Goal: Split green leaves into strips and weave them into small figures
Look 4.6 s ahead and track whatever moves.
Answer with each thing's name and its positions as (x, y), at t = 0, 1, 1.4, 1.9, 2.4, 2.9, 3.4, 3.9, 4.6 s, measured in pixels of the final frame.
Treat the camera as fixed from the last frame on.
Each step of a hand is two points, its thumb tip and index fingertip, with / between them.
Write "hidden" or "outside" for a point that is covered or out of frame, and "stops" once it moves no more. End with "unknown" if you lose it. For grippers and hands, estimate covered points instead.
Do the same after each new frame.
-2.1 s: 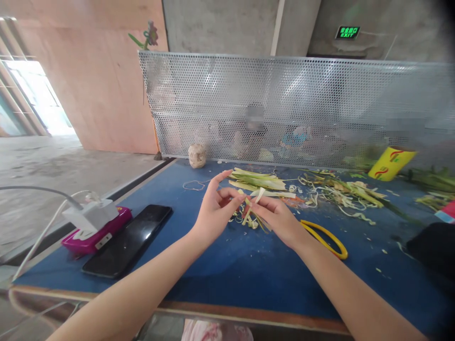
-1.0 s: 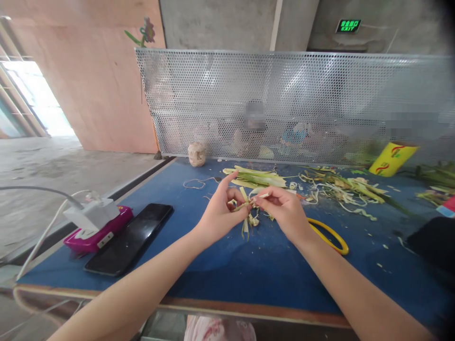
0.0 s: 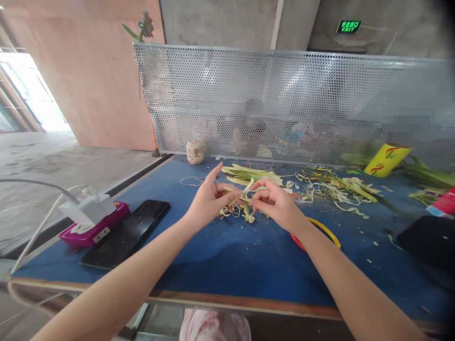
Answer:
left hand: (242, 194)/(223, 164) (244, 197)/(214, 163) (244, 199)/(225, 166) (246, 206)/(231, 175) (247, 209)/(239, 183) (248, 204)/(234, 174) (239, 191)/(226, 173) (245, 198)/(229, 166) (236, 184)/(220, 169)
right hand: (250, 201)/(254, 191) (242, 202)/(242, 205) (245, 199)/(248, 195) (246, 197)/(247, 197) (251, 190)/(246, 197) (249, 195)/(250, 186) (251, 200)/(248, 193) (246, 198)/(244, 202) (250, 194)/(248, 200)

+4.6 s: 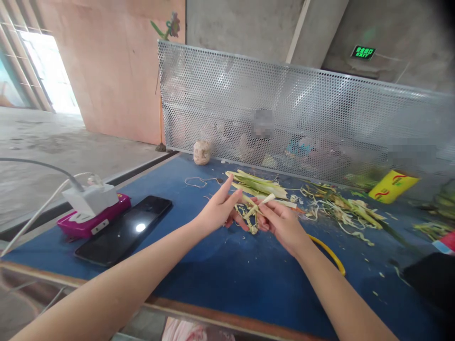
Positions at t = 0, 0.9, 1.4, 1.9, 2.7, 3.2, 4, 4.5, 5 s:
small woven leaf figure: (254, 209) (249, 203) (247, 205) (258, 213) (256, 216) (257, 217) (259, 225) (257, 227) (264, 227)
left hand: (247, 192)/(229, 174) (250, 203)/(233, 180) (246, 203)/(237, 183) (259, 222)/(248, 187) (260, 223)/(247, 188) (262, 230)/(247, 184) (264, 236)/(258, 208) (264, 245)/(259, 214) (266, 237)/(259, 212)
right hand: (259, 204)/(256, 210) (256, 213)/(262, 201) (256, 213)/(253, 205) (256, 207)/(256, 213) (257, 208)/(257, 214) (260, 207)/(262, 215) (259, 217)/(254, 218) (259, 217)/(252, 219) (261, 216)/(263, 220)

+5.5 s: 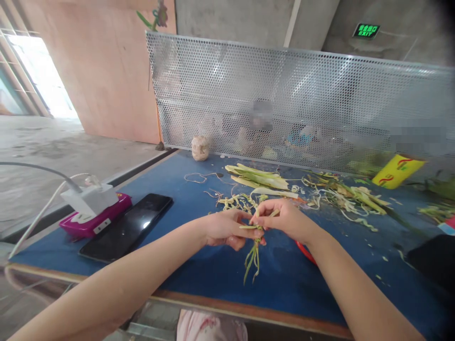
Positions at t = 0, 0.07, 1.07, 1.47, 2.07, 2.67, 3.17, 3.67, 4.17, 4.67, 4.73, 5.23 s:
small woven leaf figure: (257, 232) (258, 226) (257, 221) (257, 211) (257, 208) (251, 200) (250, 202) (249, 201) (250, 190) (258, 202) stops
left hand: (268, 233)/(262, 232) (268, 229)/(264, 227) (267, 223)/(264, 208) (263, 226)/(259, 195) (260, 206)/(251, 183) (249, 191)/(240, 178) (252, 195)/(236, 174) (247, 190)/(229, 178) (245, 184)/(226, 162) (247, 200)/(235, 159) (245, 200)/(235, 159) (253, 207)/(240, 168)
right hand: (253, 221)/(256, 223) (255, 216)/(258, 218) (254, 209)/(260, 214) (260, 204)/(257, 201) (256, 201)/(251, 192) (249, 206)/(245, 214) (248, 205)/(250, 214) (248, 205)/(248, 196) (258, 201)/(260, 204) (263, 193)/(266, 196) (263, 194)/(265, 198) (258, 198)/(260, 200)

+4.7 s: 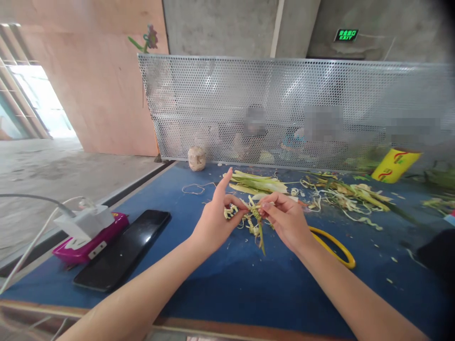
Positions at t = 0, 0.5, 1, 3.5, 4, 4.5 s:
small woven leaf figure: (256, 213) (256, 214) (255, 213) (235, 194) stops
left hand: (244, 210)/(231, 170) (253, 218)/(237, 178) (248, 213)/(245, 178) (236, 203)/(237, 175) stops
right hand: (261, 204)/(264, 207) (257, 207)/(259, 210) (257, 203)/(265, 219) unknown

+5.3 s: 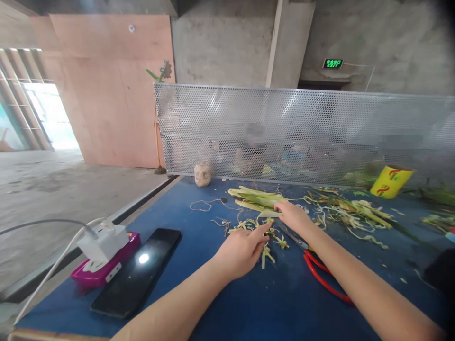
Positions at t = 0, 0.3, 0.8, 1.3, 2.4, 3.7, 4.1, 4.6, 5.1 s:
small woven leaf figure: (266, 251) (264, 260) stops
red and yellow scissors: (315, 260) (315, 260) (315, 260) (315, 260) (315, 260) (315, 260) (318, 257) (317, 256) (333, 282)
long pale leaf strip: (271, 214) (272, 214) (286, 183) (274, 197) (279, 206) (280, 212) (267, 215) (269, 209) (269, 206)
left hand: (263, 243)/(272, 226) (269, 254)/(278, 236) (275, 253)/(274, 226) (263, 227)/(256, 211) (263, 226)/(250, 202) (267, 233)/(244, 193) (260, 223)/(242, 197) (255, 220)/(240, 195) (256, 218)/(238, 196)
right hand: (281, 214)/(275, 213) (283, 214)/(277, 213) (287, 187)/(287, 189) (265, 208)/(266, 209) (273, 207)/(272, 212) (270, 216)/(267, 223) (319, 250)/(322, 252) (343, 275)/(330, 267) (323, 287)/(327, 294)

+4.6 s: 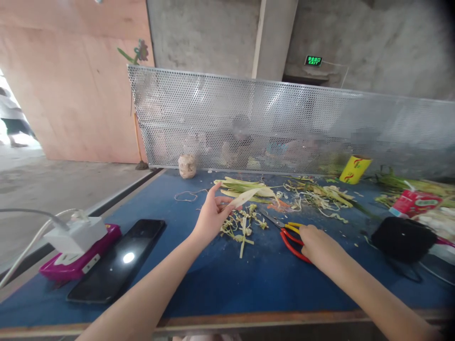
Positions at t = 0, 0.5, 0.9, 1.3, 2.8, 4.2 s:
red and yellow scissors: (291, 234) (299, 249) (287, 250) (287, 249) (287, 237) (285, 232)
long pale leaf strip: (250, 194) (249, 192) (249, 186) (258, 198) (258, 201) (256, 180)
left hand: (236, 205)/(223, 183) (237, 203)/(220, 184) (236, 200)/(220, 183) (241, 206)/(227, 186) (237, 204)/(227, 189) (233, 204)/(226, 196)
right hand: (311, 247)/(302, 242) (291, 254)/(296, 261) (280, 253)/(284, 261) (277, 255)/(284, 263) (280, 240)/(293, 247) (262, 182)/(260, 171)

